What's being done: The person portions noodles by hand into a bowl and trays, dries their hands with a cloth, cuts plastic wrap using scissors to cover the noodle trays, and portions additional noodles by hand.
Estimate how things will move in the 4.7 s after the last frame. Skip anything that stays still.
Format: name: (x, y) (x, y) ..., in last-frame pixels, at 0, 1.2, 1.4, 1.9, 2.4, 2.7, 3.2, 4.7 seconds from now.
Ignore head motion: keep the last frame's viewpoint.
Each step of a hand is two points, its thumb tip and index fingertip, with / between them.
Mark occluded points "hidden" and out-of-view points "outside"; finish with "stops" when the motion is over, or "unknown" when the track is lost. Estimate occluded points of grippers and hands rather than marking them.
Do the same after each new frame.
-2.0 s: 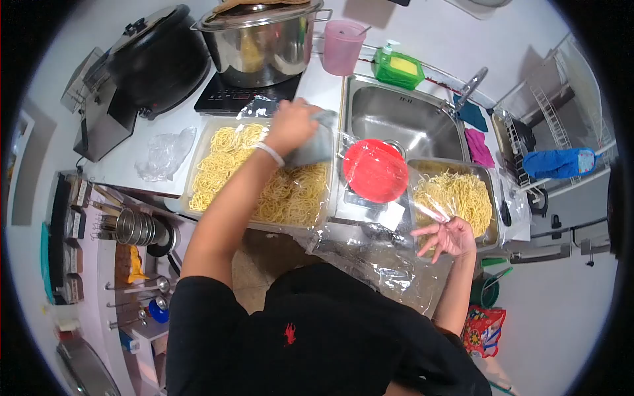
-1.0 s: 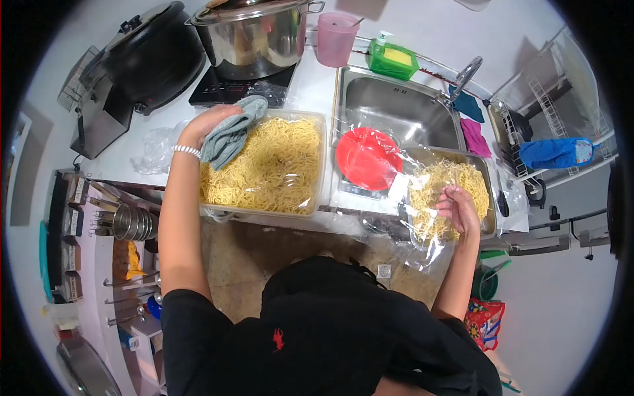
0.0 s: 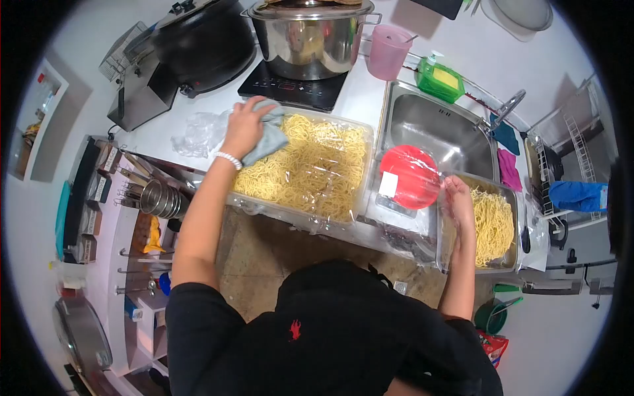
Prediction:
grey cloth: (266, 137) (204, 135) stops
clear plastic wrap sheet: (327, 178) (352, 183) (359, 185) (349, 180) (349, 180) (349, 180) (330, 171) (339, 176)
black-handled scissors: (526, 236) (526, 236) (526, 236) (524, 235) (534, 234) (547, 261) (451, 279) (395, 309)
left hand: (260, 123)/(276, 106) (199, 150)/(195, 139) (211, 160)/(209, 146) (293, 231)/(285, 228) (384, 269)/(379, 259) (374, 251)/(378, 243) (200, 171)/(188, 166) (347, 260)/(351, 261)
right hand: (446, 177)/(442, 187) (518, 247)/(516, 244) (528, 264)/(529, 261) (525, 240)/(527, 244) (531, 241)/(534, 239) (543, 262)/(536, 260) (433, 279)/(435, 274) (374, 321)/(387, 315)

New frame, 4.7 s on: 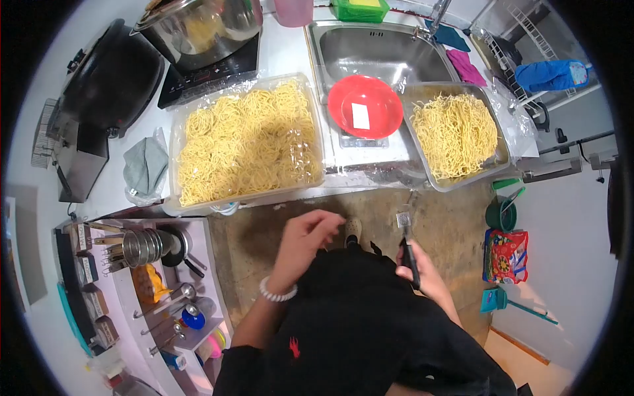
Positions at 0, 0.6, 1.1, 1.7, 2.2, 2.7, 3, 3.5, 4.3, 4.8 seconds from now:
clear plastic wrap sheet: (292, 139) (292, 139) (292, 139) (285, 141) (285, 139) (287, 139) (283, 142) (285, 147) (284, 148) (286, 153)
black-handled scissors: (408, 249) (388, 237) (370, 234) (338, 214) (338, 212) (340, 208) (340, 213) (343, 210) (345, 207) (348, 204)
left hand: (334, 221)/(340, 220) (341, 171)/(357, 166) (318, 187)/(330, 182) (325, 183)/(331, 190) (326, 184)/(331, 190) (322, 184)/(328, 189) (324, 188)/(328, 189) (328, 189)/(331, 190) (328, 187)/(335, 192) (340, 187)/(339, 210)
right hand: (393, 271)/(403, 259) (380, 259)/(384, 251) (363, 251)/(362, 252) (328, 227)/(329, 234) (325, 228)/(333, 236) (324, 230)/(337, 230) (326, 235)/(337, 235) (330, 230)/(342, 234) (333, 226)/(347, 235) (341, 223)/(341, 226)

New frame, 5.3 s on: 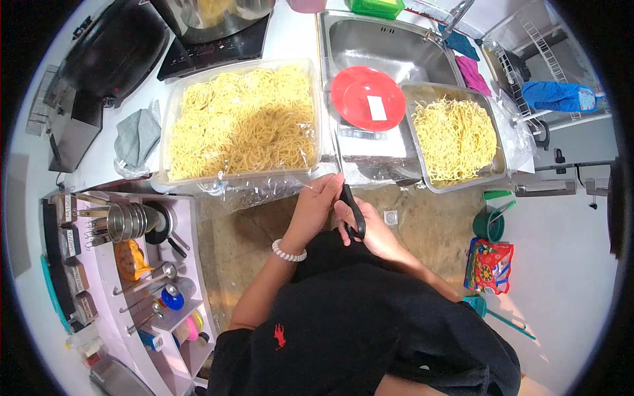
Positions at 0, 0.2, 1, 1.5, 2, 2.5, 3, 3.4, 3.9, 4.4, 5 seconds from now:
clear plastic wrap sheet: (282, 134) (282, 133) (274, 135) (270, 136) (258, 140) (246, 145) (241, 136) (241, 129) stops
clear plastic piece with white label: hidden hidden hidden hidden hidden (383, 104) (383, 104) (383, 104) (383, 104) (406, 85) (411, 112)
black-handled scissors: (345, 186) (346, 182) (347, 164) (348, 143) (341, 112) (333, 89) (387, 79) (480, 113) (488, 112) (486, 136) (482, 138)
left hand: (339, 176)/(340, 197) (340, 176)/(344, 194) (344, 180)/(349, 199) (349, 182)/(354, 199) (347, 185)/(337, 208) (338, 204)/(328, 224) (314, 201)/(312, 195) (297, 174)/(297, 174) (330, 196)/(330, 208) (378, 136)/(353, 140) (439, 133)/(433, 136)
right hand: (338, 199)/(336, 216) (343, 195)/(339, 215) (349, 171)/(341, 197) (348, 145)/(347, 173) (339, 103)/(341, 136) (334, 76)/(337, 113) (380, 65)/(373, 88) (469, 97)/(474, 110) (478, 106)/(489, 120) (478, 139)/(480, 135) (477, 137)/(475, 130)

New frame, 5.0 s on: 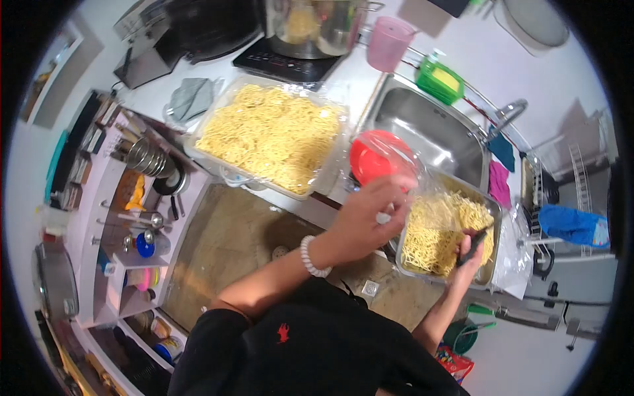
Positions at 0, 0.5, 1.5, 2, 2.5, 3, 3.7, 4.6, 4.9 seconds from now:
clear plastic wrap sheet: (271, 137) (271, 137) (271, 137) (267, 133) (263, 129) (255, 124) (273, 131) (340, 162) (340, 162)
clear plastic piece with white label: (396, 183) (124, 55) (169, 97) (175, 100) (175, 100) (175, 100) (175, 100) hidden hidden
black-handled scissors: (474, 243) (419, 195) (202, 89) stops
handful of yellow noodles: hidden hidden hidden hidden hidden hidden hidden (488, 239) (504, 236)
left hand: (406, 208)/(401, 209) (117, 118)/(123, 122) (138, 124)/(140, 125) (198, 137)/(197, 126) (183, 126)/(185, 112) (207, 118)/(207, 99) (246, 137)/(254, 110) (475, 243)/(489, 245) (510, 238)/(514, 232)
right hand: (466, 237)/(469, 231) (390, 183)/(410, 168) (190, 83)/(201, 72) (331, 165)/(336, 180) (299, 171)/(302, 177) (285, 136)/(308, 126) (273, 130)/(301, 115) (454, 318)/(457, 312) (467, 308)/(467, 302)

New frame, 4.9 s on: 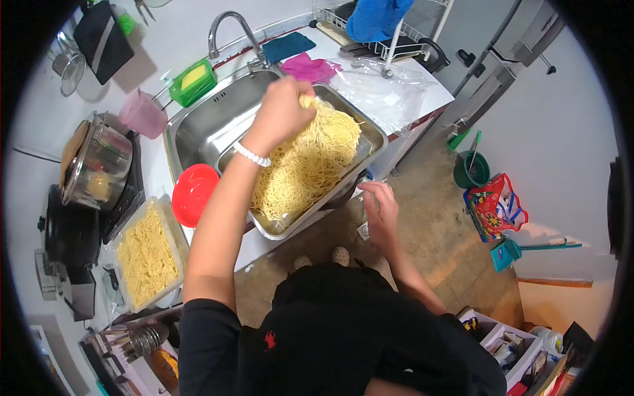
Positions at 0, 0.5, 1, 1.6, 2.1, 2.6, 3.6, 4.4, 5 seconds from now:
handful of yellow noodles: (307, 111) (274, 146) (256, 114) (207, 88) (144, 112) (127, 155) (185, 204) stops
left hand: (308, 106)/(305, 97) (267, 164)/(274, 138) (250, 102)/(258, 90) (133, 20)/(147, 10) unknown
right hand: (366, 193)/(363, 188) (350, 178)/(349, 171) (280, 137)/(304, 89) (262, 148)/(267, 148) (264, 156)/(268, 155) (237, 169)/(236, 167) (270, 182)/(263, 166) (301, 164)/(299, 159) (320, 158)/(320, 149)

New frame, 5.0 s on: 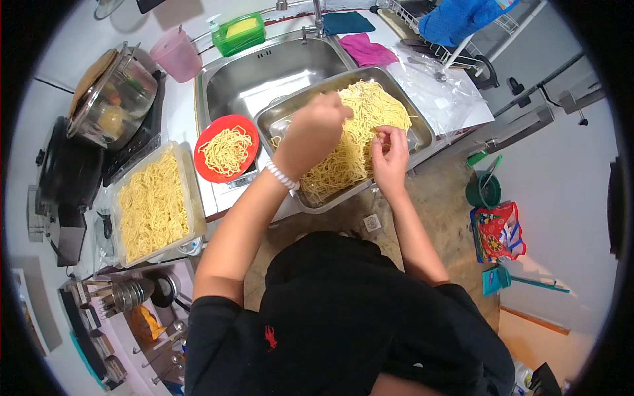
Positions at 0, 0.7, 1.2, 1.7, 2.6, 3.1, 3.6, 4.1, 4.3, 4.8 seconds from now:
handful of yellow noodles: (349, 114) (359, 41) (347, 105) (336, 114) (330, 108) (340, 119) (354, 119) (363, 117) (362, 114) (354, 104)
left hand: (339, 121)/(348, 117) (369, 8)/(360, 13) (328, 99)/(333, 88) (335, 113)/(328, 94) (297, 94)/(315, 98) (314, 90)/(300, 93) (326, 126)/(319, 125) (306, 148)/(303, 145) (298, 146)/(296, 143) (352, 110)/(347, 107)
right hand: (377, 140)/(379, 131) (392, 112)/(392, 106) (368, 94)/(364, 90) (352, 121)/(349, 110) (355, 109)/(358, 89) (350, 114)/(344, 109) (378, 103)/(374, 103) (413, 92)/(408, 89) (409, 94)/(410, 82) (358, 103)/(363, 86)

